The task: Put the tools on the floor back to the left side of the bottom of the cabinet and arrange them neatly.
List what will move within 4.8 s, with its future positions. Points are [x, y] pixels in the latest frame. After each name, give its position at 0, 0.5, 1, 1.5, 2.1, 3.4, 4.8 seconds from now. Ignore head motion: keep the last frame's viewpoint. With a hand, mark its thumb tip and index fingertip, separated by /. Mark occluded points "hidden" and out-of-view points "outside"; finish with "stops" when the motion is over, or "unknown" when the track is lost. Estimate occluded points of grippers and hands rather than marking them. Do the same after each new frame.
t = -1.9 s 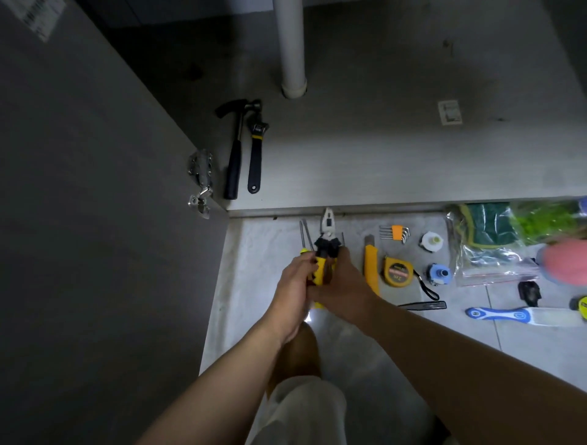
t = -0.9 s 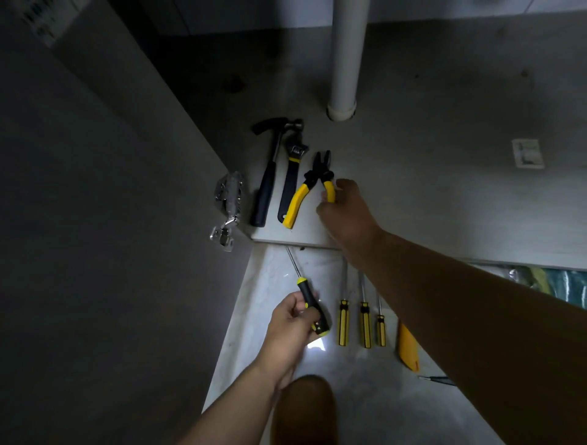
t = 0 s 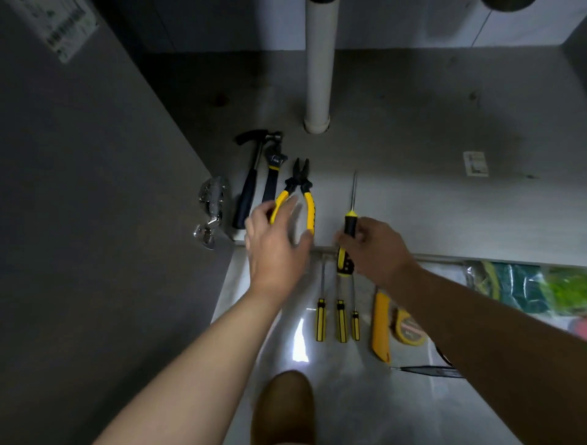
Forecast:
yellow-handled pliers: [297, 191] [296, 181] stops
thick black and yellow screwdriver: [349, 228] [335, 186] [321, 186] stops
slim yellow striped screwdriver: [321, 305] [321, 305] [321, 305] [321, 305] [318, 327] [364, 190] [351, 186]
slim yellow striped screwdriver: [340, 306] [340, 306] [340, 306] [340, 305] [344, 320] [377, 190] [358, 182]
left hand: [306, 232]/[296, 199] [308, 209]/[310, 181] [300, 213]/[302, 188] [328, 316]/[311, 302] [322, 350]/[320, 337] [348, 224]/[363, 203] [360, 333]/[368, 312]
right hand: [337, 232]/[347, 242] [321, 210]/[341, 193] [313, 212]/[324, 204] [339, 316]/[348, 313] [350, 348]/[355, 360] [374, 220]/[378, 198] [374, 337]/[391, 317]

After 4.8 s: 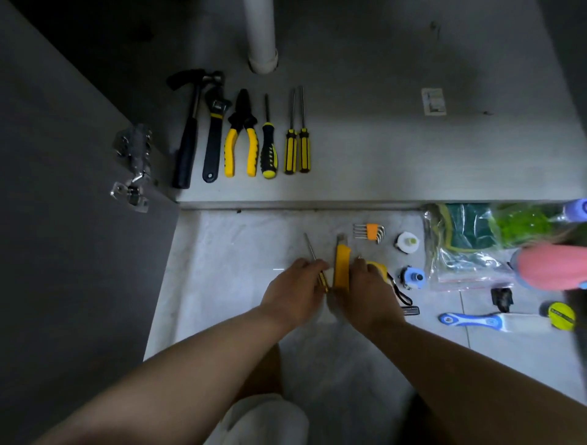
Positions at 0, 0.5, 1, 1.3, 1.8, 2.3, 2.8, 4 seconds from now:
small yellow screwdriver: [317, 266] [304, 269] [348, 213] [327, 144] [319, 138] [325, 133] stops
yellow utility knife: [342, 264] [330, 265] [391, 185] [372, 147] [341, 132] [354, 146] stops
yellow tape measure: [378, 271] [378, 271] [378, 271] [378, 271] [378, 271] [378, 271] [366, 270] [327, 87]
hex key set in orange holder: [371, 232] [371, 232] [371, 232] [371, 232] [371, 232] [371, 232] [371, 232] [401, 142]
left hand: [321, 285]/[329, 263] [320, 294]/[317, 272] [359, 251]/[354, 217] [327, 174]/[330, 146] [315, 163]/[322, 137] [350, 205]/[357, 192] [357, 285]/[379, 273] [338, 100]/[329, 66]
right hand: [335, 287]/[352, 267] [336, 281]/[343, 279] [375, 223]/[391, 226] [358, 172]/[371, 181] [337, 146]/[353, 149] [398, 215]/[395, 219] [398, 269]/[390, 249] [395, 149]/[393, 152]

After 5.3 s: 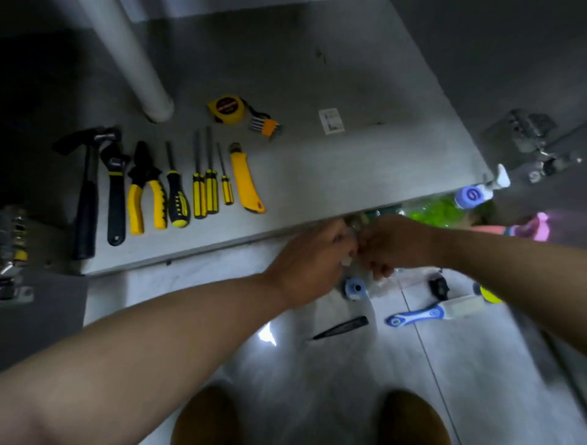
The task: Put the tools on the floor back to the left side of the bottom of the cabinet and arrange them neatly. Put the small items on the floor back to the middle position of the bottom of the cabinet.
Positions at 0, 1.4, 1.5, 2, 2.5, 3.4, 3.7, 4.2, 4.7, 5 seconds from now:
white valve cartridge: [348, 258] [297, 133] [300, 125] [299, 110] stops
blue valve cartridge: [354, 288] [334, 171] [328, 153] [306, 144] [310, 148] stops
black voltage tester pen: [341, 328] [341, 328] [341, 328] [341, 328] [341, 328] [356, 310] [338, 249] [273, 173] [280, 175] [284, 176]
left hand: [334, 262]/[348, 253] [292, 132]/[293, 135] [295, 121]/[294, 118] [291, 99]/[288, 99] [353, 190]/[350, 184] [344, 310]/[352, 302] [320, 244]/[331, 233] [248, 212]/[250, 185] [313, 209]/[317, 189] [435, 289]/[423, 262]
right hand: [369, 256]/[364, 265] [338, 174]/[345, 171] [332, 151]/[337, 147] [311, 142]/[313, 138] [383, 227]/[382, 230] [360, 319]/[356, 307] [344, 261]/[343, 258] [281, 189]/[289, 184] [399, 273]/[409, 275] [539, 347]/[540, 348]

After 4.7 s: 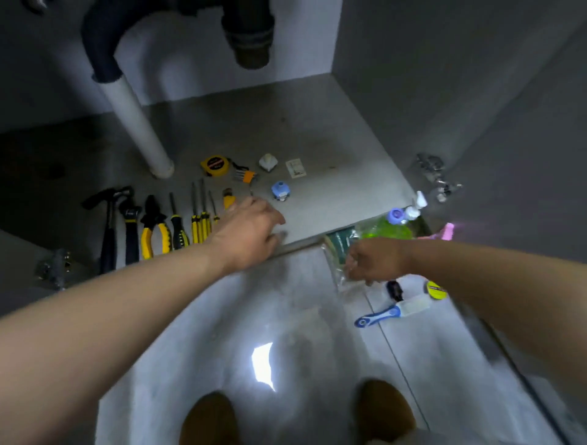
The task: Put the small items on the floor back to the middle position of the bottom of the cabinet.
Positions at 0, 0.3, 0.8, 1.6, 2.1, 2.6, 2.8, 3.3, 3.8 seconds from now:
white valve cartridge: [268, 162] [268, 162] [268, 162] [268, 162] [268, 162] [268, 162] [268, 162] [270, 163] [271, 179]
blue valve cartridge: [281, 191] [281, 191] [281, 191] [281, 191] [281, 191] [283, 191] [281, 196] [276, 216] [276, 216]
blue and white scrub brush: [394, 311] [394, 311] [394, 311] [376, 322] [319, 194] [309, 187] [304, 187] [304, 185] [297, 188]
left hand: [280, 233]/[283, 219] [358, 275]/[354, 261] [366, 313]/[367, 298] [364, 326]/[368, 333] [333, 212]/[328, 207] [278, 201]/[282, 177] [280, 202]/[284, 188] [266, 178]/[269, 157] [270, 182]/[275, 171]
right hand: [346, 274]/[355, 275] [443, 314]/[446, 316] [423, 333]/[417, 308] [400, 328]/[391, 304] [334, 228]/[340, 230] [316, 207]/[317, 211] [310, 207]/[313, 208] [313, 211]/[314, 196] [308, 215]/[307, 197]

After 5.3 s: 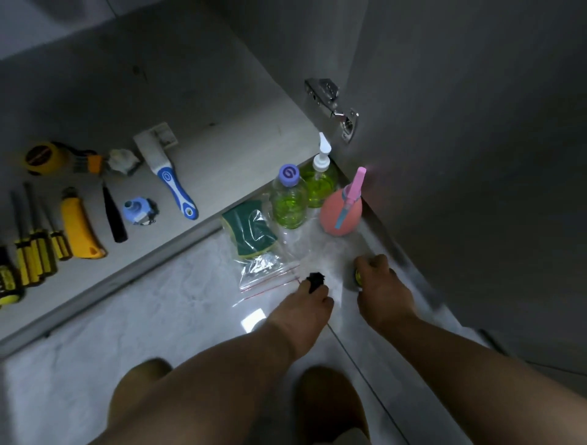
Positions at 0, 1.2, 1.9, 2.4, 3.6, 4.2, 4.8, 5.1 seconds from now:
small black plastic part: [316, 283] [103, 166] [166, 177] [190, 181] [185, 174] stops
tape roll with yellow label: [360, 276] [178, 143] stops
pink spray bottle: [342, 209] [342, 209] [342, 209] [342, 209] [290, 124] [253, 68] [250, 60] [252, 61]
clear bottle with purple cap: [289, 197] [289, 197] [289, 197] [289, 197] [287, 207] [271, 195] [195, 72] [203, 85]
left hand: [306, 314]/[321, 298] [97, 178]/[93, 164] [155, 177]/[150, 168] [155, 169]/[153, 163] [277, 202]/[282, 200] [271, 157]/[265, 142] [180, 14]/[169, 5] [196, 24]/[188, 21]
right hand: [368, 294]/[359, 266] [181, 149]/[189, 128] [185, 186]/[189, 180] [217, 178]/[215, 165] [292, 31]/[287, 19] outside outside outside

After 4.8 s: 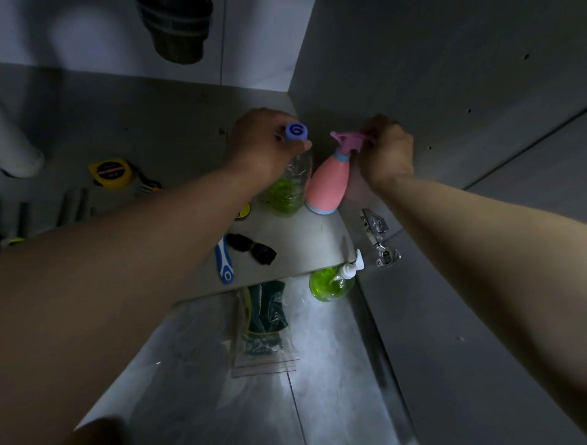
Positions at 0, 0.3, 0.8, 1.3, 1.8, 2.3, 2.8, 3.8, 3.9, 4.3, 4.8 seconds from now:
clear bottle with purple cap: [290, 174] [287, 181] [299, 170] [288, 182] [288, 182] [288, 182] [288, 179] [357, 99] [348, 115] [309, 221] [305, 224]
soap bottle with white pump: [334, 280] [334, 280] [333, 283] [330, 297] [335, 229] stops
zip bag of sponges: [264, 324] [264, 324] [264, 324] [264, 323] [265, 326] [273, 362] [263, 263] [279, 178] [280, 178] [270, 179] [270, 179]
left hand: [309, 145]/[300, 133] [311, 150]/[303, 143] [295, 190]/[288, 166] [285, 343]/[246, 354] [272, 313]/[253, 321] [286, 349]/[280, 345] [269, 257]/[277, 255] [293, 159]/[273, 172] [284, 169]/[275, 170] [250, 216]/[254, 215] [255, 256]/[265, 247]
right hand: [361, 141]/[361, 135] [364, 139]/[367, 132] [352, 268]/[351, 254] [360, 262]/[358, 259] [365, 205]/[357, 182] [300, 327]/[306, 321] [303, 153]/[298, 135] [405, 45]/[415, 30] [395, 54]/[399, 42] [328, 188]/[325, 169] [319, 201]/[315, 187]

